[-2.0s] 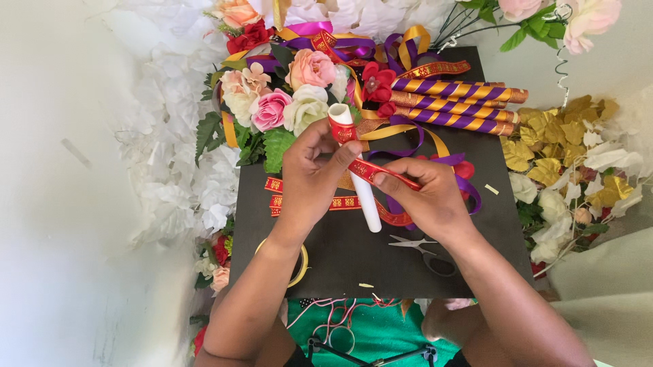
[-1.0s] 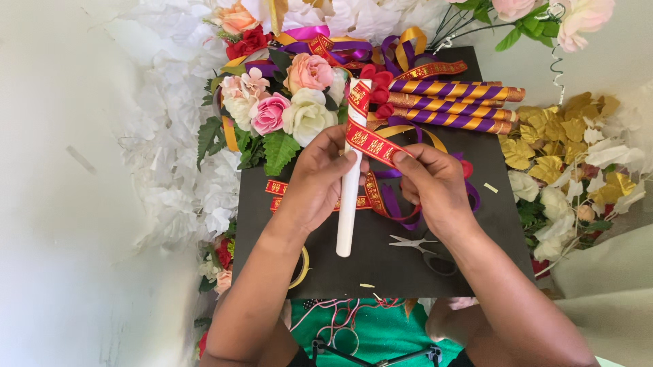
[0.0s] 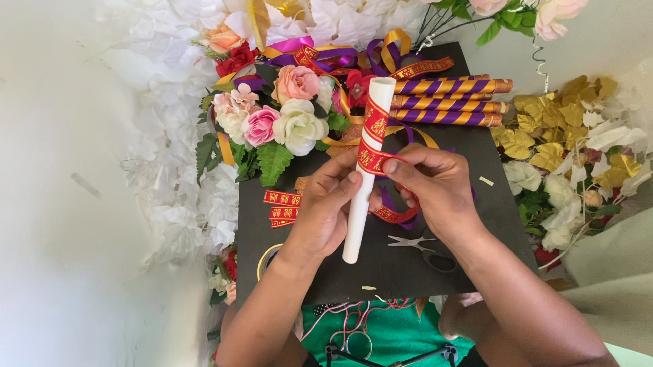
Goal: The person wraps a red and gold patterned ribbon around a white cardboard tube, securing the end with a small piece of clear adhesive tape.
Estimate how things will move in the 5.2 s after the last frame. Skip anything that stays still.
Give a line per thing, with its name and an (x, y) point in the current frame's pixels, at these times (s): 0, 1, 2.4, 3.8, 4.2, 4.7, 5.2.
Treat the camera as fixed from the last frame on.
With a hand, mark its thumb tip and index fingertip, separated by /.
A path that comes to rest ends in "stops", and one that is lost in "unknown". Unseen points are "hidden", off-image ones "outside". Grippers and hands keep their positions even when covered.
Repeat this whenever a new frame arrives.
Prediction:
white cardboard tube: (366, 171) (381, 167) (391, 155) (398, 139) (387, 138) (385, 138) (395, 130)
long red and gold patterned ribbon: (373, 159) (384, 157) (393, 148) (399, 137) (387, 138) (385, 142) (391, 139)
left hand: (362, 179)/(371, 156) (385, 193)/(383, 158) (384, 190)/(388, 156) (384, 191)/(392, 167) (381, 196)/(380, 174) (379, 197)/(373, 176) (373, 188)/(384, 159)
right hand: (386, 165)/(388, 170) (388, 167)/(394, 170) (392, 166)/(403, 166) (394, 169)/(403, 168) (382, 172)/(390, 168) (379, 175)/(387, 170) (387, 173)/(396, 169)

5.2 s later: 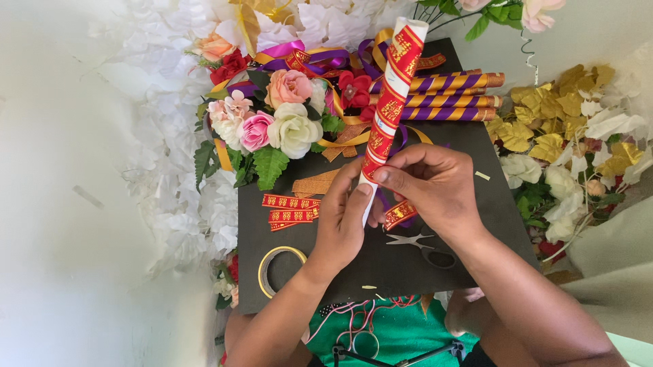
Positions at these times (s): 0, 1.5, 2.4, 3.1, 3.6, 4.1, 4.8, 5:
white cardboard tube: (384, 129) (381, 119) (374, 118) (378, 97) (369, 99) (357, 113) (382, 158) (382, 157)
long red and gold patterned ribbon: (381, 139) (380, 124) (375, 114) (378, 97) (371, 107) (357, 113) (382, 158) (382, 157)
left hand: (364, 187)/(375, 159) (369, 202)/(365, 173) (366, 195)/(360, 181) (371, 186)/(379, 148) (378, 194)/(380, 155) (377, 197)/(378, 149) (368, 196)/(357, 196) (369, 200)/(356, 194)
right hand: (377, 173)/(387, 168) (370, 179)/(382, 170) (365, 186)/(373, 167) (373, 175)/(382, 147) (375, 176)/(383, 152) (374, 181)/(377, 159) (549, 152)/(585, 112) outside

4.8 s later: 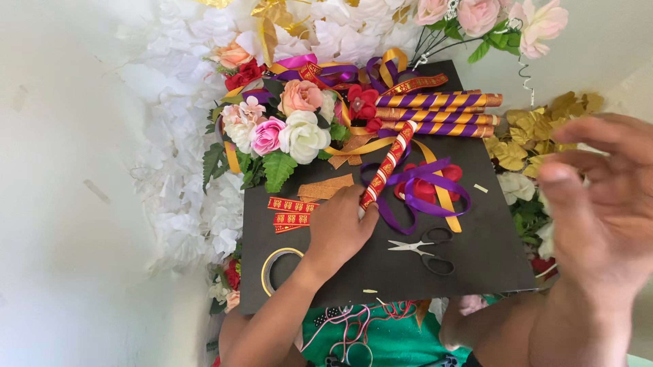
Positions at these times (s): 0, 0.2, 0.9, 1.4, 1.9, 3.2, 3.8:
white cardboard tube: (388, 167) (387, 167) (379, 136) (367, 131) (374, 123) (331, 129) (315, 132)
long red and gold patterned ribbon: (388, 167) (387, 167) (379, 134) (367, 129) (374, 126) (331, 129) (315, 132)
left hand: (372, 203)/(361, 203) (373, 207)/(361, 201) (376, 191)/(376, 173) (388, 201)/(376, 165) (373, 189)/(377, 157) (348, 174)/(355, 161) (335, 166)/(338, 156)
right hand: (546, 164)/(578, 130) outside/(639, 189) (381, 199)/(382, 179) (387, 188)/(387, 193) (378, 187)/(384, 182) (372, 193)/(373, 190) (359, 198)/(362, 193)

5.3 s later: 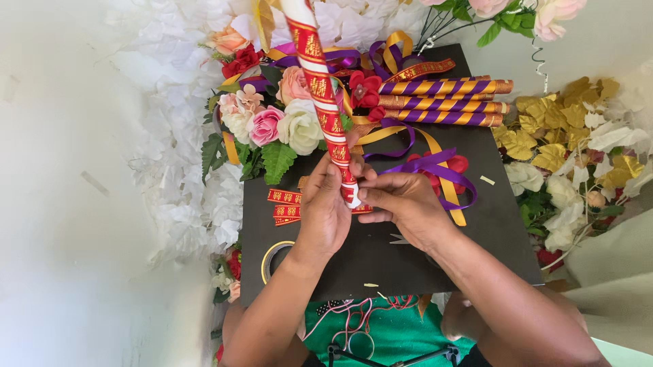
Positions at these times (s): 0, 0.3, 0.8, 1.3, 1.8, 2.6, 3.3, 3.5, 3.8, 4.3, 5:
white cardboard tube: (326, 110) (331, 107) (330, 108) (330, 107) (330, 111) (299, 121) (315, 177) (305, 189) (310, 182) (301, 176) (295, 172)
long red and gold patterned ribbon: (329, 118) (333, 119) (333, 118) (332, 119) (332, 122) (300, 124) (315, 177) (308, 193) (312, 184) (310, 183) (303, 180)
left hand: (332, 165)/(354, 141) (329, 167)/(354, 141) (328, 163)/(354, 138) (328, 165)/(352, 137) (328, 169)/(355, 141) (330, 166)/(332, 141) (233, 148)/(266, 122) (234, 145)/(272, 126) (278, 155)/(295, 147) (286, 156)/(291, 144) (276, 150)/(282, 144)
right hand: (359, 195)/(357, 185) (358, 197)/(356, 188) (360, 190)/(353, 184) (355, 197)/(349, 188) (359, 196)/(349, 191) (352, 208)/(349, 195) (375, 250)/(362, 248) (372, 264)/(361, 258) (371, 252)/(365, 241) (383, 216)/(381, 218) (388, 205)/(384, 210)

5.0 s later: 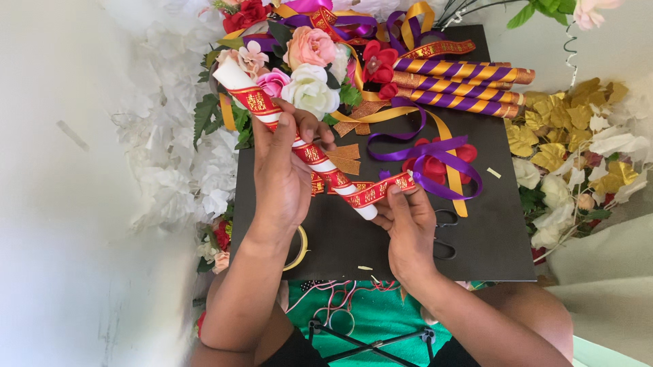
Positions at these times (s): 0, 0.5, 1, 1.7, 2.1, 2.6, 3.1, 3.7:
white cardboard tube: (301, 143) (285, 152) (286, 130) (289, 129) (313, 124) (312, 133) (333, 158) (328, 198)
long red and gold patterned ribbon: (308, 152) (289, 155) (286, 130) (293, 134) (315, 126) (312, 133) (331, 156) (329, 198)
left hand: (285, 114)/(291, 109) (266, 131)/(272, 118) (302, 132)/(299, 118) (332, 150)/(318, 124) (379, 159)/(357, 124) (380, 175)/(371, 143) (405, 207)/(395, 176) (406, 257)/(399, 233)
right hand: (394, 188)/(388, 192) (376, 192)/(371, 200) (370, 185)/(370, 189) (377, 188)/(376, 178) (395, 173)/(397, 172) (393, 177)/(390, 172) (417, 205)/(407, 181) (422, 233)/(395, 229)

